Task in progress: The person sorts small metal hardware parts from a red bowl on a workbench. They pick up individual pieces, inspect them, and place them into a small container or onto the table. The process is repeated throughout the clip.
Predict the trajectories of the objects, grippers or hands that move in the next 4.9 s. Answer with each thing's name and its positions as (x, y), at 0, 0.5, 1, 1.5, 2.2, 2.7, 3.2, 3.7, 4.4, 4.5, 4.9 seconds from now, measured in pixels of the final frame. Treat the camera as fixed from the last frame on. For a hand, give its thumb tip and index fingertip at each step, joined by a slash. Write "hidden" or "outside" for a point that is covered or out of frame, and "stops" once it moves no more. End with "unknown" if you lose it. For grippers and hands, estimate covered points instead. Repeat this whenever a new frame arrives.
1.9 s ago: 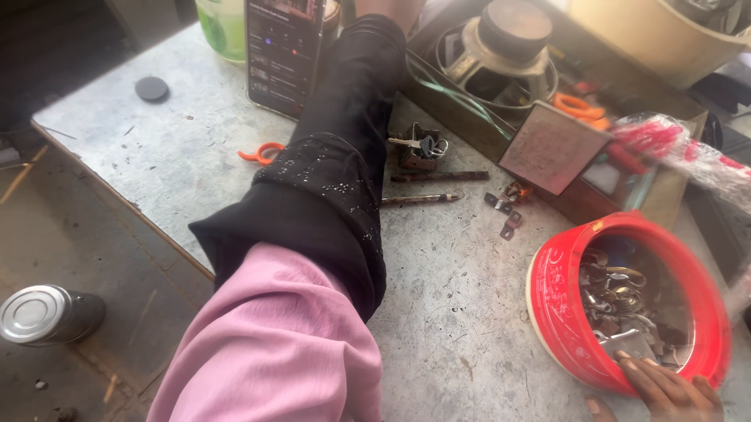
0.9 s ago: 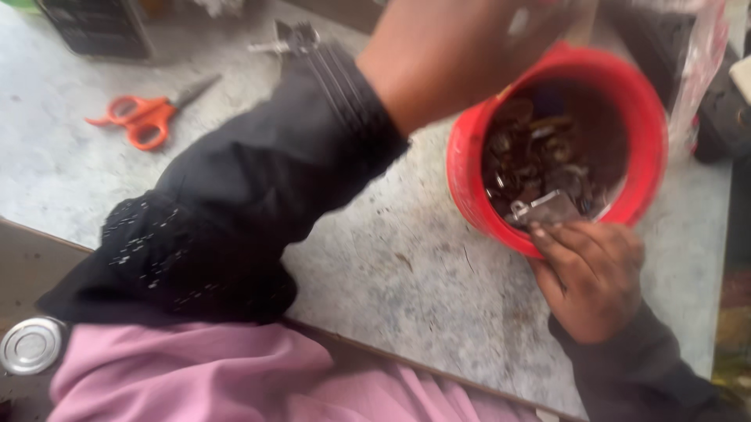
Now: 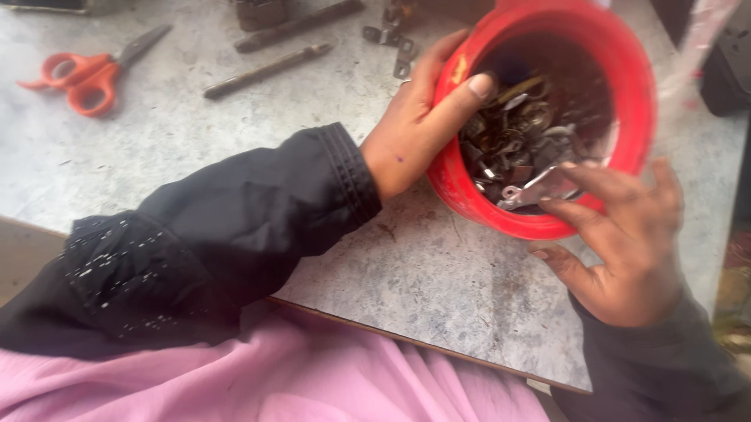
red bowl of metal parts: (542, 120) (566, 125) (578, 120) (570, 120) (580, 126) (586, 129) (570, 131) (566, 133) (562, 126) stops
shiny triangular metal bracket: (542, 188) (575, 177) (574, 202) (394, 31) (373, 33) stops
gold wristwatch with metal band: hidden hidden hidden hidden (542, 101) (566, 98) (579, 78) (536, 50) (643, 194) (716, 197) outside
left hand: (476, 88)/(466, 36) (525, 126)/(490, 31) (514, 164)/(551, 151) (374, 21)/(384, 12) (501, 115)/(475, 28) (525, 125)/(525, 124) (564, 84)/(570, 58) (531, 14)/outside (545, 326)/(576, 336) (546, 321)/(579, 332) (561, 269)/(627, 250)
right hand: (536, 252)/(556, 207) (603, 210)/(618, 188) (597, 235)/(611, 219) (565, 225)/(580, 201) (542, 246)/(538, 223) (539, 247)/(531, 220) (548, 243)/(550, 209) (541, 246)/(549, 203) (568, 258)/(652, 177) (601, 247)/(713, 181) (729, 255)/outside

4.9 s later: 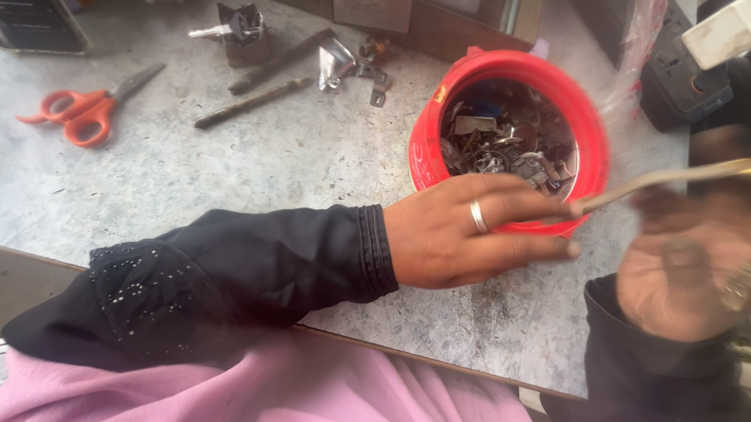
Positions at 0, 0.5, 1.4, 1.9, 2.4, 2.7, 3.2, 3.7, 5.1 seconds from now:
gold wristwatch with metal band: (710, 172) (547, 158) outside outside (336, 3) outside outside hidden outside
left hand: (513, 271)/(563, 250) (499, 153)/(529, 118) outside unknown
right hand: (651, 250)/(703, 194) (572, 245)/(585, 189) (563, 228)/(582, 180) (561, 231)/(581, 183) (559, 233)/(575, 185) (557, 235)/(573, 185) (555, 237)/(571, 188) (554, 237)/(571, 187) (553, 229)/(572, 183)

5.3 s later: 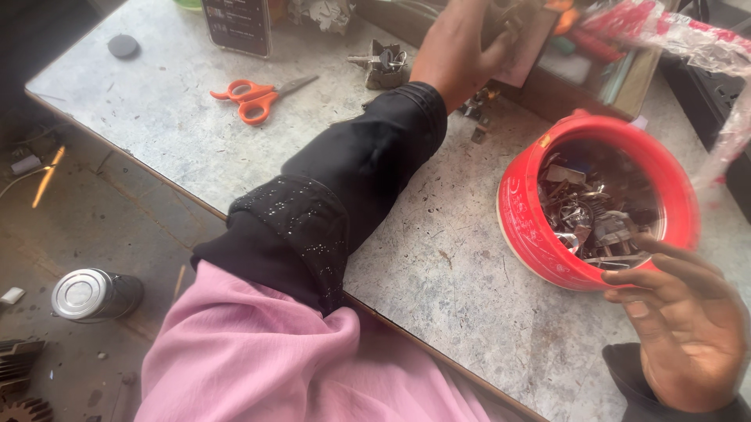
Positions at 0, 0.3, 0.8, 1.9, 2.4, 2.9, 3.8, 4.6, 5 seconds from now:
red bowl of metal parts: (598, 202) (598, 202) (598, 202) (610, 207) (581, 219) (594, 273) (581, 258) stops
gold wristwatch with metal band: (510, 23) (506, 32) (510, 30) outside (681, 213) stops
chunky grey metal latch: (611, 229) (611, 229) (611, 229) (611, 229) (611, 229) hidden hidden (639, 269) (643, 261)
right hand: (636, 299)/(665, 257) (632, 302)/(658, 258) (628, 304)/(655, 258) outside (706, 275)/(717, 251) (610, 328)/(618, 286) (612, 299)/(615, 280) (631, 295)/(660, 284) (626, 270)/(652, 251)

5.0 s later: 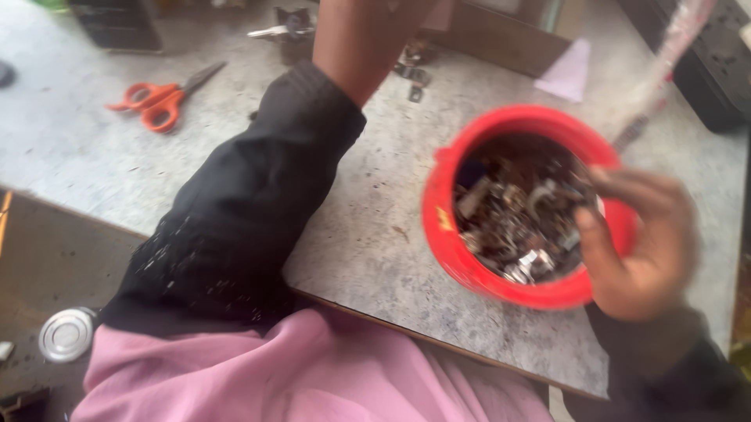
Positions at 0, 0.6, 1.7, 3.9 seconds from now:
chunky grey metal latch: (587, 193) (702, 156) hidden hidden
curved silver metal hook: (541, 197) hidden (542, 158) hidden
left hand: outside (520, 223)/(569, 163) (521, 182)/(540, 147) outside
right hand: (580, 204)/(602, 179) (664, 163)/(683, 137) (562, 167)/(577, 145) (580, 165)/(590, 145)

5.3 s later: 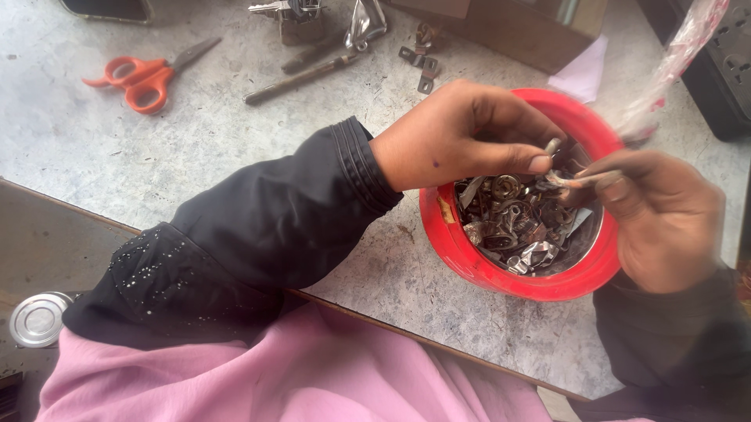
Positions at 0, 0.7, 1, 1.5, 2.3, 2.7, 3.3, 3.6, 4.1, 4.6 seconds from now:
red bowl of metal parts: (524, 195) (529, 196) (528, 197) (535, 223) (536, 243) stops
small flat metal strip: (570, 182) (645, 141) (639, 142) (624, 147) stops
small round metal knob: (505, 188) (505, 188) (505, 188) (511, 211) (562, 201) hidden hidden hidden hidden hidden
left hand: (541, 166)/(564, 138) (501, 137)/(527, 73) (500, 136)/(521, 78) (502, 164)/(528, 109) (537, 192)/(541, 177) outside outside outside outside unknown
right hand: (608, 178)/(591, 177) (675, 134)/(670, 134) (655, 154)/(660, 135) (546, 238)/(526, 204) (596, 216)/(572, 197) (578, 211)/(566, 177) (567, 217)/(561, 180) (563, 222)/(559, 182) stops

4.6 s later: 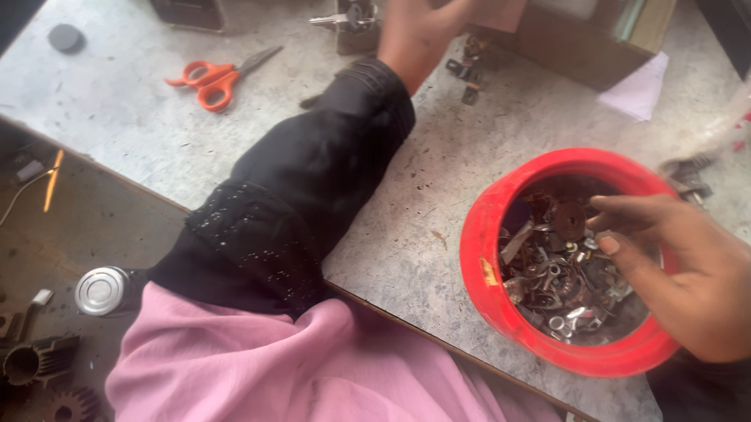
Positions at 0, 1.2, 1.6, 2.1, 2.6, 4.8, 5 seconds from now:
right hand: (606, 242)/(608, 202) (606, 239)/(608, 200) (605, 242)/(604, 203) (604, 244)/(604, 202) (606, 239)/(604, 200) (634, 230)/(661, 210) (633, 226)/(672, 197)

